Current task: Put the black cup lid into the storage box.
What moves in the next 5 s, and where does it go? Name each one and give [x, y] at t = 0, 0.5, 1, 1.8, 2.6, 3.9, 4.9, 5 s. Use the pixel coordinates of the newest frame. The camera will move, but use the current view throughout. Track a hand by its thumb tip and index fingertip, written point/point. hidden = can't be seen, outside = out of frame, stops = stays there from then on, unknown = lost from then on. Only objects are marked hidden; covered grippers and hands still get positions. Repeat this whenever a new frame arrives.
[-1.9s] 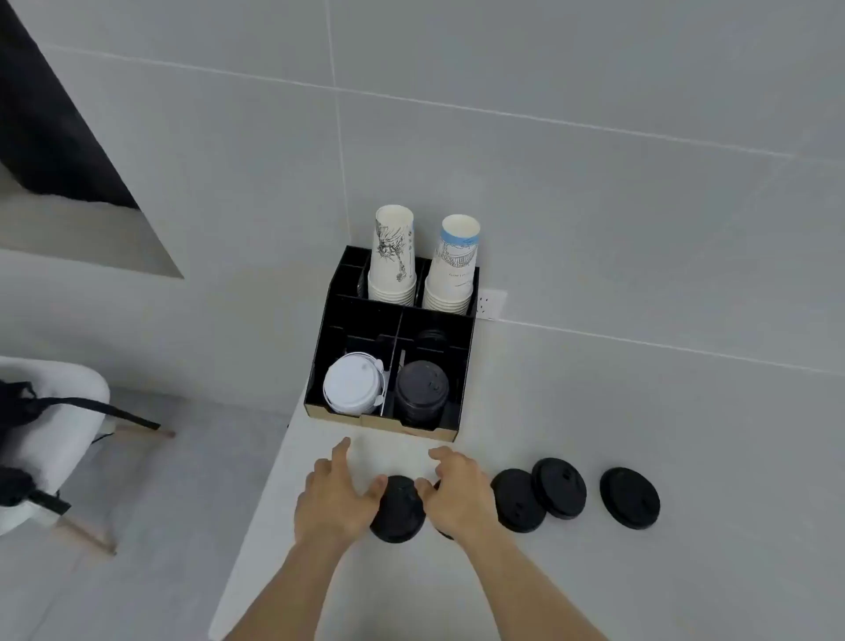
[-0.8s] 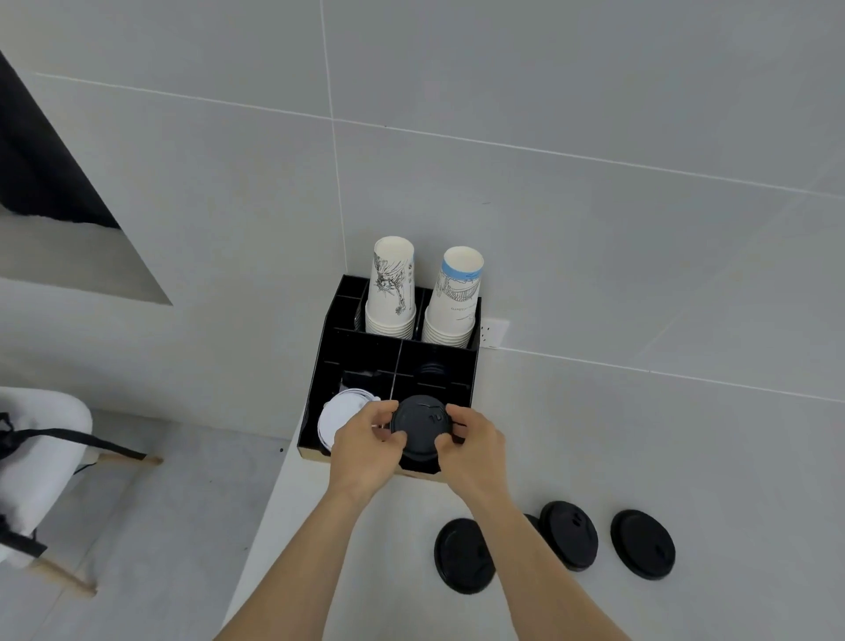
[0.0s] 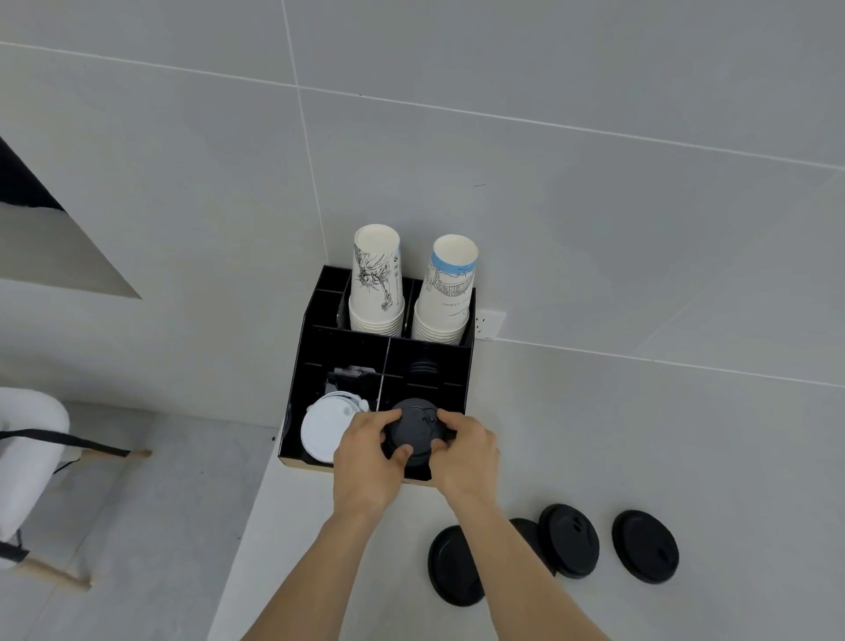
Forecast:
black cup lid: [458, 566] [458, 566] [454, 570] [416, 417] [415, 428] [423, 430] hidden hidden
black cup lid: [569, 539] [569, 539] [569, 539] [569, 539] [569, 539] [561, 495] [416, 426] [415, 426]
left hand: [410, 447]/[398, 408] [402, 451]/[392, 424] [438, 557]/[428, 537] [404, 428]/[398, 397] [409, 445]/[398, 409] [559, 518]/[544, 472] [406, 432]/[391, 410] [407, 432]/[390, 411]
right hand: [445, 441]/[443, 408] [471, 466]/[462, 447] [482, 563]/[479, 540] [435, 427]/[438, 401] [435, 438]/[443, 412] [602, 504]/[607, 491] [437, 431]/[439, 418] [437, 432]/[442, 417]

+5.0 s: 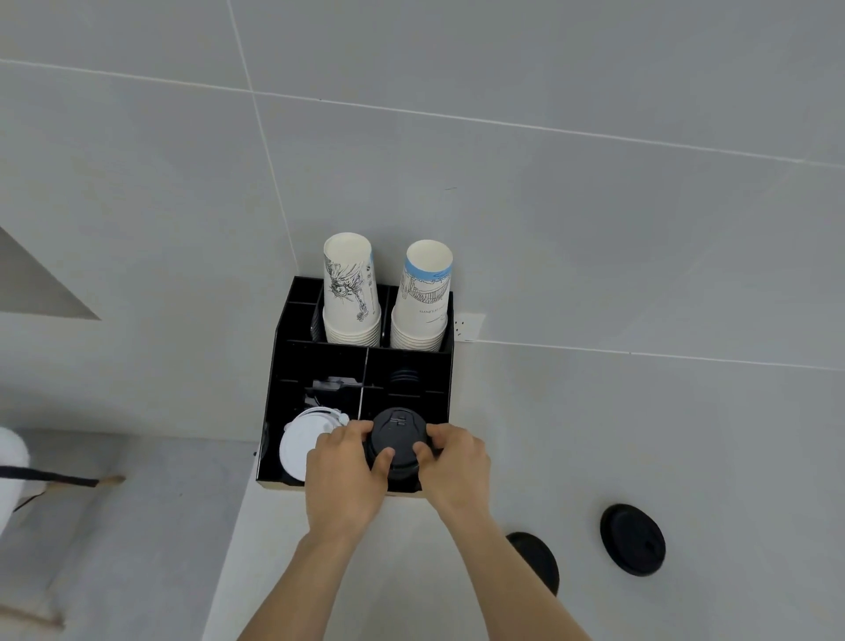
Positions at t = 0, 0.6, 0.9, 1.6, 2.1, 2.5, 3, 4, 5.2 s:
black cup lid: [532, 564] [532, 564] [532, 564] [520, 542] [416, 423] [400, 437] [400, 437] [410, 441] hidden
black cup lid: [632, 539] [632, 539] [632, 539] [632, 539] [632, 539] [632, 539] [632, 539] [632, 539] [402, 398]
left hand: [390, 446]/[371, 425] [411, 451]/[396, 424] [489, 528]/[482, 507] [510, 553]/[493, 508] [407, 429]/[391, 401] [395, 451]/[376, 419] [394, 447]/[375, 415] [638, 536]/[615, 492] [389, 403]/[379, 381]
right hand: [421, 443]/[426, 427] [494, 443]/[489, 444] [549, 526]/[551, 514] [548, 538]/[547, 523] [442, 422]/[443, 403] [419, 444]/[422, 420] [423, 440]/[430, 415] [653, 552]/[678, 522] [432, 396]/[436, 388]

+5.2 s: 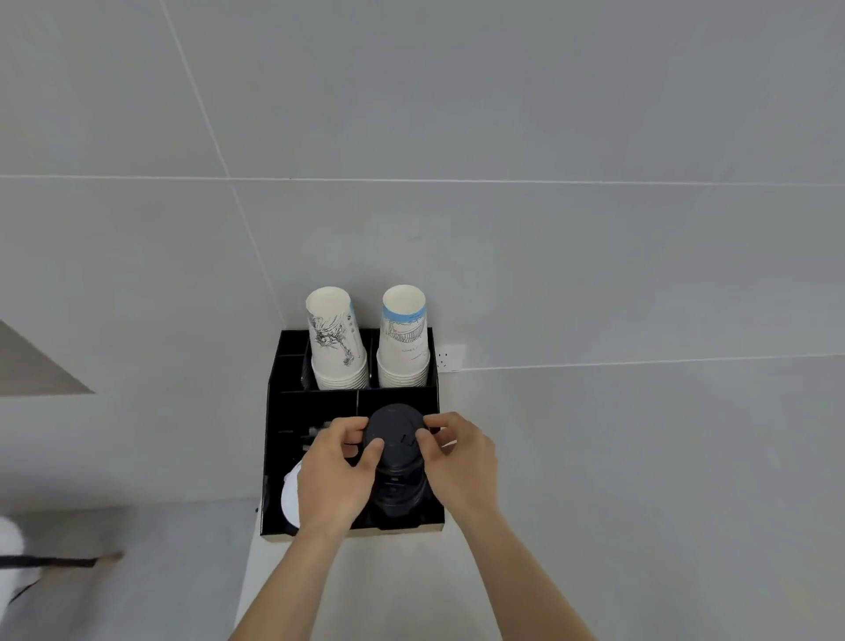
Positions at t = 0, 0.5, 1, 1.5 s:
black cup lid: [395, 435] [397, 469] stops
left hand: [381, 441]/[370, 421] [387, 478]/[372, 454] [382, 487]/[369, 462] [379, 485]/[370, 469]
right hand: [421, 430]/[424, 422] [410, 469]/[410, 461] [408, 475]/[410, 462] [405, 475]/[410, 461]

